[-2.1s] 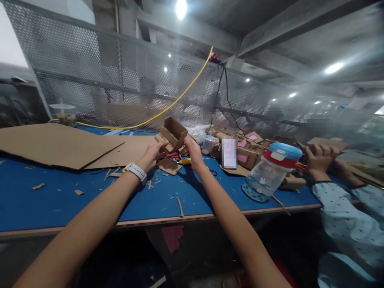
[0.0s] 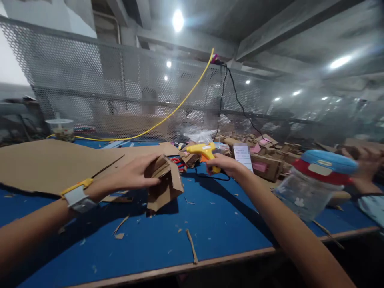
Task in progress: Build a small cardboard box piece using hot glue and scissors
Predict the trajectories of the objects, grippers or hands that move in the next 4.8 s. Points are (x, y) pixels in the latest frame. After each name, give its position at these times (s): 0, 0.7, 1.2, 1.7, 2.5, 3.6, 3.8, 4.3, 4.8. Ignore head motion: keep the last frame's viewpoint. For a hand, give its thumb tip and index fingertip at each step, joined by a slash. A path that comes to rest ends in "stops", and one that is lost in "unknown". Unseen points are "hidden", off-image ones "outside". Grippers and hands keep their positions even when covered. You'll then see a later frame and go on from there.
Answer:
small open cardboard box: (164, 184) (152, 189) (146, 193) (144, 195) (145, 196) (145, 197) (146, 197) (149, 191) (149, 190)
yellow hot glue gun: (203, 152) (193, 163) (195, 170) (193, 171) (196, 174) (195, 174) (196, 175) (194, 171) (193, 172)
left hand: (159, 182)/(167, 165) (151, 173)/(160, 169) (142, 182)/(162, 175) (145, 181)/(161, 177) (146, 186)/(163, 178) (146, 190)/(163, 178) (147, 188)/(163, 178) (150, 188)/(165, 174) (149, 187)/(165, 172)
right hand: (204, 168)/(206, 166) (189, 180)/(191, 180) (184, 182)/(189, 179) (184, 181)/(192, 178) (188, 181)/(201, 189) (189, 180)/(204, 187) (190, 180)/(205, 187) (186, 178)/(199, 185) (183, 181)/(191, 178)

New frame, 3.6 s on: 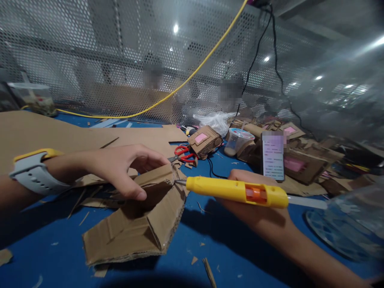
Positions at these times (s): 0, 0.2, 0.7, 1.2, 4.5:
small open cardboard box: (140, 218) (141, 216) (147, 206) (147, 202) (148, 200)
yellow hot glue gun: (238, 192) (239, 193) (236, 186) (229, 183) (230, 193)
left hand: (141, 204)/(169, 182) (144, 203)/(170, 182) (148, 201)/(172, 174) (147, 198)/(172, 170) (146, 199)/(170, 166)
right hand: (211, 188)/(236, 202) (213, 188)/(239, 203) (209, 186)/(226, 198) (201, 190)/(210, 181) (207, 197)/(231, 205)

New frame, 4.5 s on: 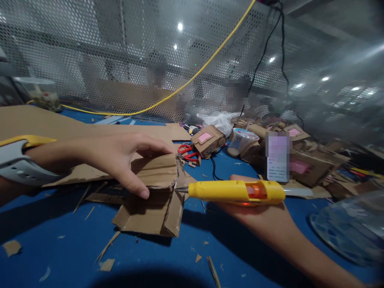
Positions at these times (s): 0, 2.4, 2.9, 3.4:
small open cardboard box: (153, 197) (181, 199) (191, 207) (193, 208)
yellow hot glue gun: (236, 192) hidden outside hidden
left hand: (151, 195)/(175, 164) (175, 179)/(187, 162) (178, 185)/(175, 192) (184, 185)/(176, 192)

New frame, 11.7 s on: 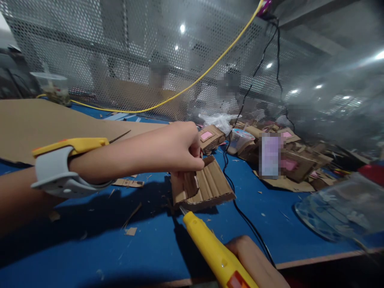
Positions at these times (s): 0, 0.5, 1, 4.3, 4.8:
small open cardboard box: (202, 186) (203, 185) (178, 180) hidden hidden
yellow hot glue gun: hidden hidden (305, 232) hidden (220, 174)
left hand: (196, 167)/(190, 174) (195, 168)/(188, 173) (177, 144)/(169, 150) unknown

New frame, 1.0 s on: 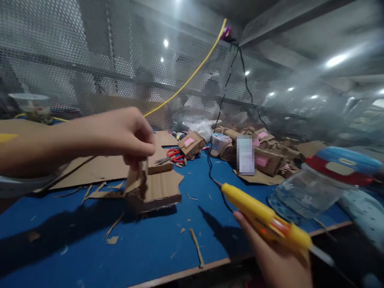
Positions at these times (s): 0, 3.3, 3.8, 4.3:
small open cardboard box: (153, 186) hidden hidden (132, 199)
yellow hot glue gun: (265, 218) hidden (200, 177) (200, 177)
right hand: (228, 203)/(230, 209) (166, 172)/(170, 166) (139, 224)/(149, 169) (157, 188)/(160, 175)

